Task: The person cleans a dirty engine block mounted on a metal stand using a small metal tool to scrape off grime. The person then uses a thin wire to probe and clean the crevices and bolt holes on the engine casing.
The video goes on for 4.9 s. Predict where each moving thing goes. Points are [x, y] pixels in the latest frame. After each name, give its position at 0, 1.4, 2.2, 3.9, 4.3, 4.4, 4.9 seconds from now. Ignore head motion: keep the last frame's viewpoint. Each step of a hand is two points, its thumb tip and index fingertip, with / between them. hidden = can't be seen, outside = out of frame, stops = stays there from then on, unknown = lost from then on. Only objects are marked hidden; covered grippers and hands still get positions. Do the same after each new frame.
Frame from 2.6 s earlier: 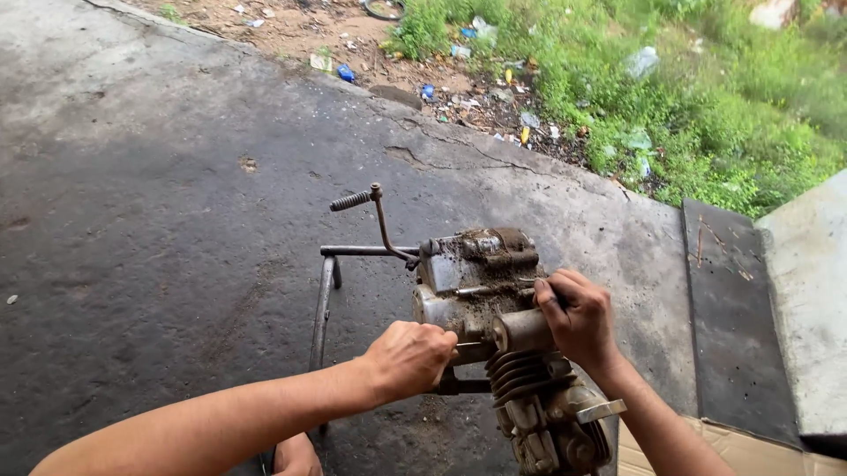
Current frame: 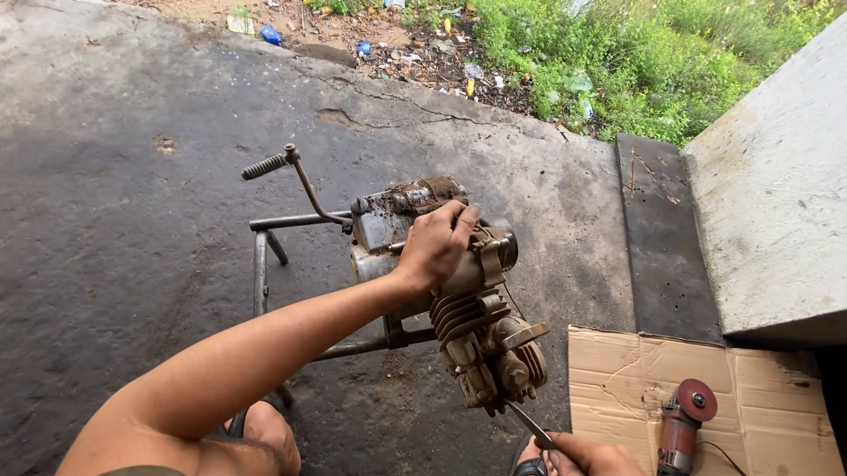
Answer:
black-handled metal scissors: hidden [530, 423] [508, 412] hidden [545, 402] [540, 402] [557, 391]
left hand: [476, 207]/[467, 222] [485, 229]/[467, 209] stops

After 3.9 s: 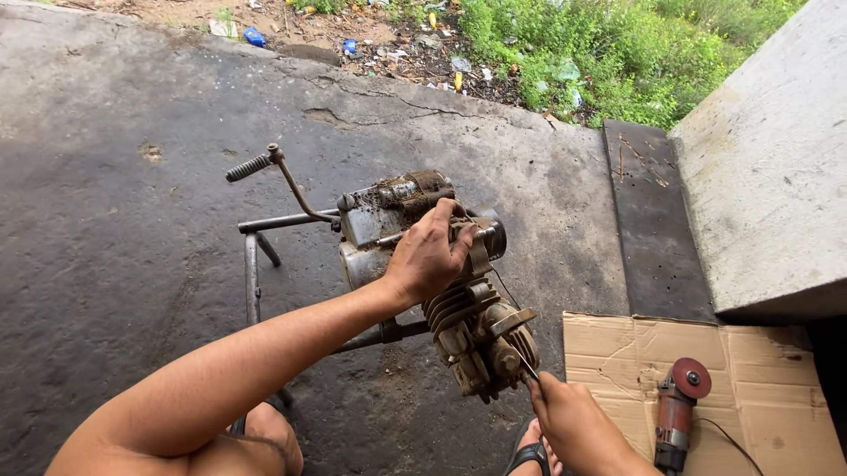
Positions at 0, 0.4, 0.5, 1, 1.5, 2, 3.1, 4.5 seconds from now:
dirty motorcycle engine: [443, 271] [447, 273] [448, 272] [446, 269] [449, 269] [455, 276] [399, 292] [414, 282]
black-handled metal scissors: hidden [544, 393] [539, 394] [555, 383] [549, 385] [608, 372] [463, 390] [505, 323]
left hand: [472, 227]/[455, 210] [477, 228]/[459, 211] [477, 226]/[459, 210] [478, 228]/[459, 214] [482, 228]/[464, 217] [516, 265]/[471, 219] [443, 303]/[431, 240] [442, 262]/[433, 228]

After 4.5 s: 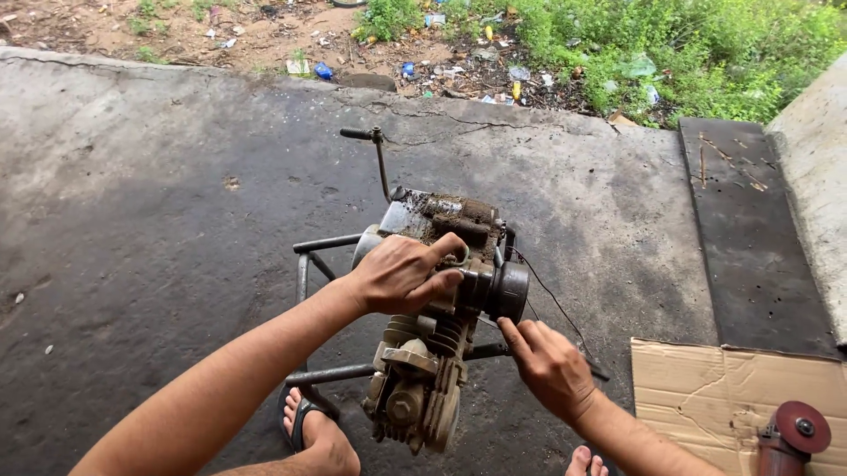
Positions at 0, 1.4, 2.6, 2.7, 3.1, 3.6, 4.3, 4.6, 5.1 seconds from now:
black-handled metal scissors: [543, 346] [564, 351] [561, 346] [560, 346] [567, 340] [562, 351] [546, 367] [539, 361] [548, 379]
right hand: [528, 341]/[506, 312] [537, 344]/[523, 316] [533, 336]/[524, 305] [535, 334]/[526, 302] [544, 331]/[527, 303] [549, 343]/[512, 319] [537, 360]/[508, 330] [523, 366]/[500, 323] [520, 374]/[509, 339]

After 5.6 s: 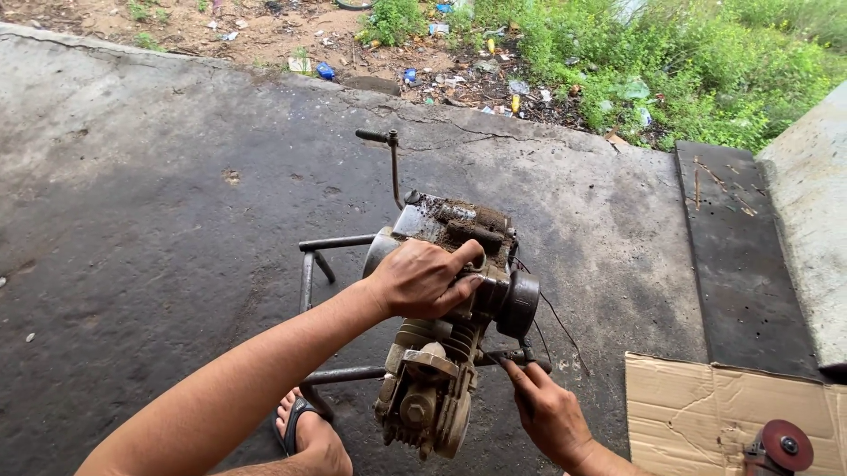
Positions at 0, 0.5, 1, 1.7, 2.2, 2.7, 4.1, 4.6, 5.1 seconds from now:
black-handled metal scissors: [529, 381] [550, 365] [552, 365] [545, 367] [545, 368] [530, 374] [527, 369] stops
right hand: [520, 381]/[511, 352] [539, 363]/[516, 328] [546, 359]/[515, 326] [532, 372]/[510, 334] [529, 372]/[507, 334] [517, 370]/[502, 344] [514, 371]/[501, 345] [516, 370]/[503, 344] [520, 367]/[506, 343]

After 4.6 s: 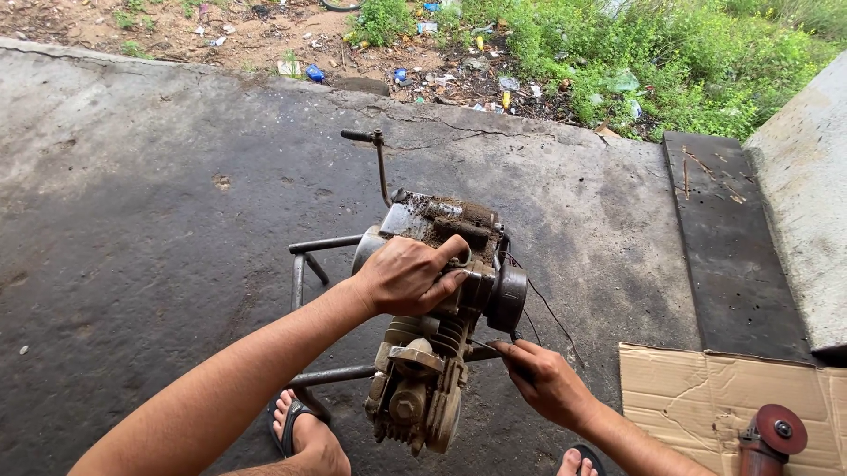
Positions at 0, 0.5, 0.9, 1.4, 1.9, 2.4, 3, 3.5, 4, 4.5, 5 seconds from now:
black-handled metal scissors: [519, 365] [524, 363] [521, 366] [520, 361] [519, 364] [517, 370] [524, 358] [547, 349] [541, 340] [555, 342] [539, 335]
right hand: [508, 367]/[494, 342] [512, 365]/[498, 341] [512, 364]/[498, 341] [512, 360]/[495, 333] [509, 363]/[493, 334] [509, 372]/[489, 340] [515, 363]/[499, 338] [517, 340]/[505, 318] [508, 330]/[507, 326] [527, 336]/[537, 338] [511, 334]/[515, 333]

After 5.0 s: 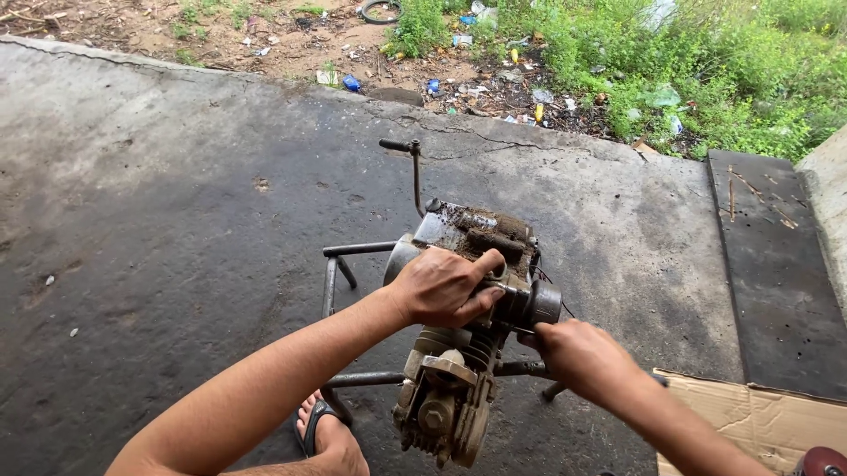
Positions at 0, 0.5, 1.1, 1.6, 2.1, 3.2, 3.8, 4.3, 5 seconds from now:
dirty motorcycle engine: [461, 317] [460, 312] [459, 318] [457, 319] [455, 319] [450, 317] [473, 329] [460, 326] [416, 307]
black-handled metal scissors: [569, 349] [558, 344] [537, 344] [602, 342] [567, 336] [563, 341] [581, 356] [569, 351] [503, 382]
left hand: [497, 293]/[490, 262] [495, 292]/[488, 261] [493, 293]/[489, 263] [517, 291]/[465, 285] [507, 314]/[459, 298] [499, 314]/[459, 298] [474, 335]/[480, 321] [463, 308]/[464, 345] [359, 280]/[359, 307]
right hand: [541, 346]/[545, 346] [529, 338]/[516, 341] [527, 347]/[524, 352] [572, 309]/[564, 325] [545, 301]/[547, 313] [540, 306]/[540, 319] [566, 313]/[558, 330] [542, 320]/[537, 330] [479, 351]/[480, 363]

